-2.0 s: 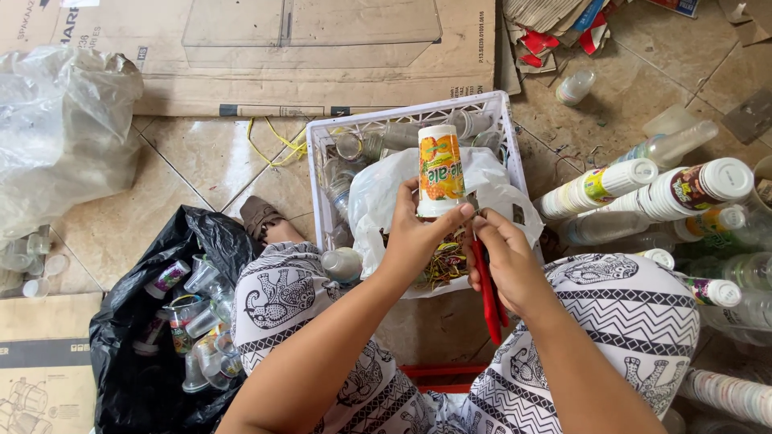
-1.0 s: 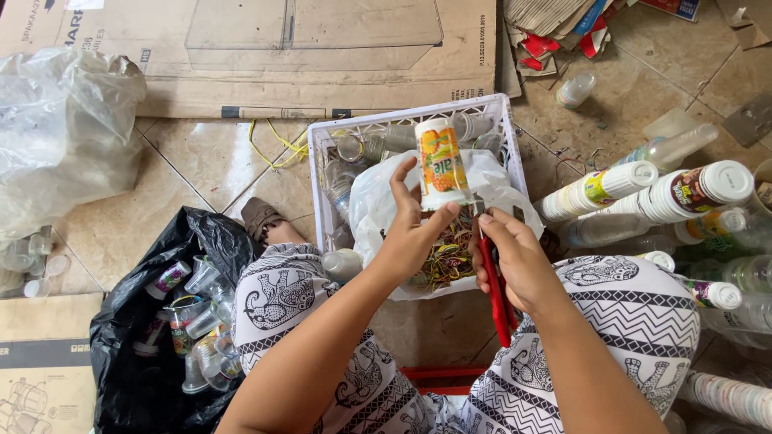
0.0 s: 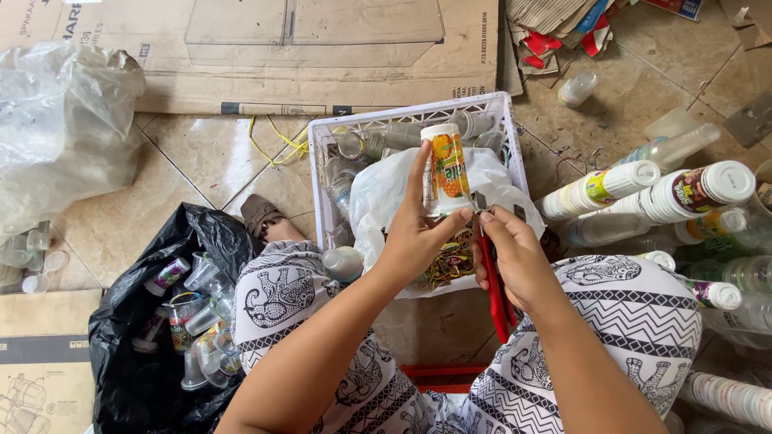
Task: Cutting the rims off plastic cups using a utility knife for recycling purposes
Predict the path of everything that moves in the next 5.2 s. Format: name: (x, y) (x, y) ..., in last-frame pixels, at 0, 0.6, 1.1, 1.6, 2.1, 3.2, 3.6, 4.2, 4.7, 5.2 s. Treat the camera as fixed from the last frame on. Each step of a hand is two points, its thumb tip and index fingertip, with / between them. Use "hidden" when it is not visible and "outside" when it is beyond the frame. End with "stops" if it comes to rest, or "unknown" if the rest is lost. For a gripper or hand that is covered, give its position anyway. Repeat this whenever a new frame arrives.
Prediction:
left hand: (477, 205)/(432, 137) (475, 207)/(424, 134) (471, 209)/(398, 143) (467, 212)/(400, 142) (462, 216)/(387, 141) (455, 207)/(403, 144) (463, 218)/(411, 149) (471, 218)/(426, 151) (471, 229)/(431, 153) (467, 225)/(424, 148)

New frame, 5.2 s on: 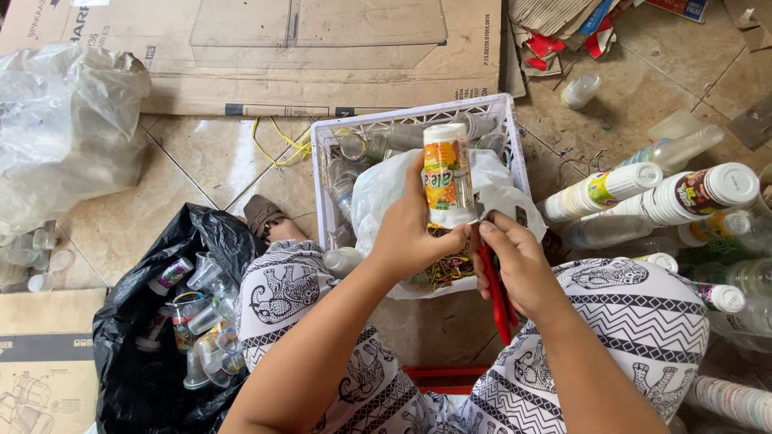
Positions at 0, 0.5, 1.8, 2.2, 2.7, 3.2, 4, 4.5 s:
left hand: (466, 224)/(424, 148) (460, 217)/(415, 139) (475, 219)/(423, 155) (480, 217)/(426, 161) (474, 220)/(431, 170) (476, 216)/(434, 165) (465, 211)/(430, 161) (466, 195)/(418, 150)

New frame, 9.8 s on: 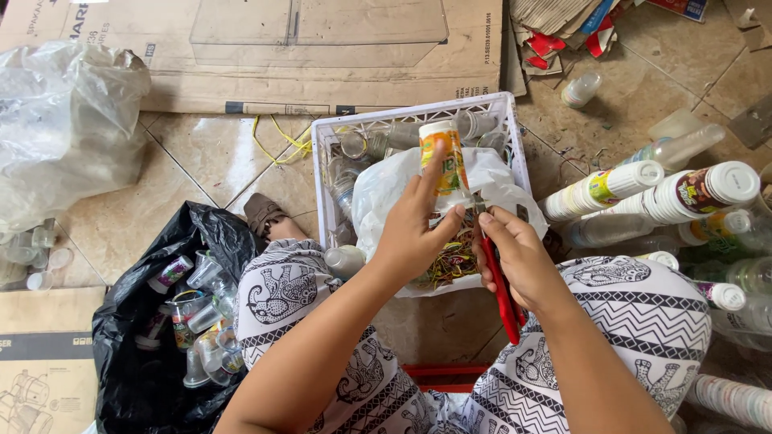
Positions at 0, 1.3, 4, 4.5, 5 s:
white plastic cup with orange fruit label: (444, 163) (610, 241) hidden hidden hidden
red utility knife: (498, 277) (659, 308) hidden hidden (671, 261)
left hand: (463, 209)/(437, 141) (438, 305)/(427, 220) (262, 354)/(255, 352) (266, 343)/(259, 334) (242, 341)/(234, 344)
right hand: (484, 214)/(473, 231) (635, 260)/(661, 239) unknown

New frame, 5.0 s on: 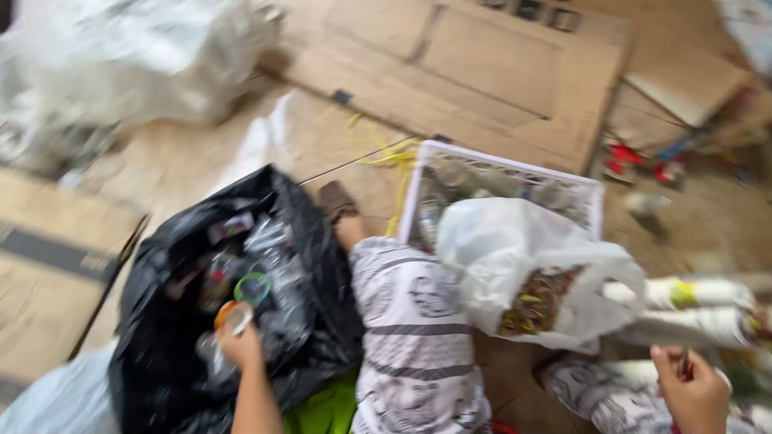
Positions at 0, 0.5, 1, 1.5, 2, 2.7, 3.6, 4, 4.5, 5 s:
red utility knife: (683, 365) (672, 380) (717, 348) (682, 355) (680, 367) (667, 379) (711, 377) (708, 372) (729, 378) (720, 373)
white plastic cup with orange label and orange rim: (233, 318) (273, 280) (680, 312) (649, 312) (652, 311) (639, 335) (633, 361) (631, 356) (625, 351) (626, 349)
left hand: (244, 321)/(233, 322) (287, 290)/(267, 273) (669, 343)/(677, 291) (644, 317)/(676, 279) (649, 329)/(675, 275) (661, 369)/(676, 312) (649, 402)/(629, 351) (646, 397)/(624, 350) (640, 396)/(621, 343) (642, 396)/(618, 343)
right hand: (659, 356)/(663, 361) (693, 328)/(680, 296) (684, 316)/(689, 302) (660, 315)/(658, 311) (684, 324)/(662, 302) (645, 344)/(653, 348) (659, 336)/(669, 349) (651, 334)/(661, 349) (669, 327)/(686, 364) (662, 322)/(678, 362)

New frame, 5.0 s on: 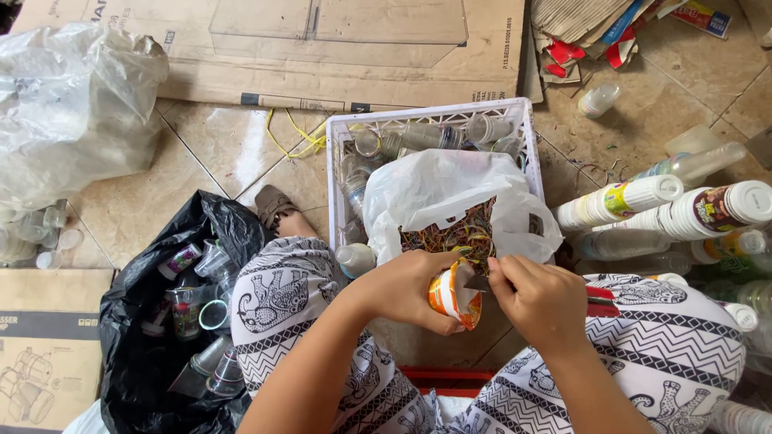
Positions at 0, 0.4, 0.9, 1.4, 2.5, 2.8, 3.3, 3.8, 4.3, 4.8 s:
white plastic cup with orange label and orange rim: (452, 293) (452, 290) (449, 284) (446, 275) (454, 268) (452, 266) (453, 262) (456, 263) (447, 256) (450, 255)
left hand: (457, 336)/(453, 288) (457, 330)/(454, 283) (450, 319)/(451, 277) (443, 308)/(451, 260) (469, 287)/(467, 233) (471, 289)/(466, 233) (475, 285)/(463, 228) (477, 280)/(467, 228) (471, 261)/(451, 220) (465, 246)/(453, 217)
right hand: (490, 257)/(512, 292) (494, 252)/(513, 291) (491, 252)/(510, 288) (488, 249)/(506, 284) (502, 240)/(513, 276) (507, 238)/(517, 278) (509, 238)/(519, 277) (506, 240)/(515, 277) stops

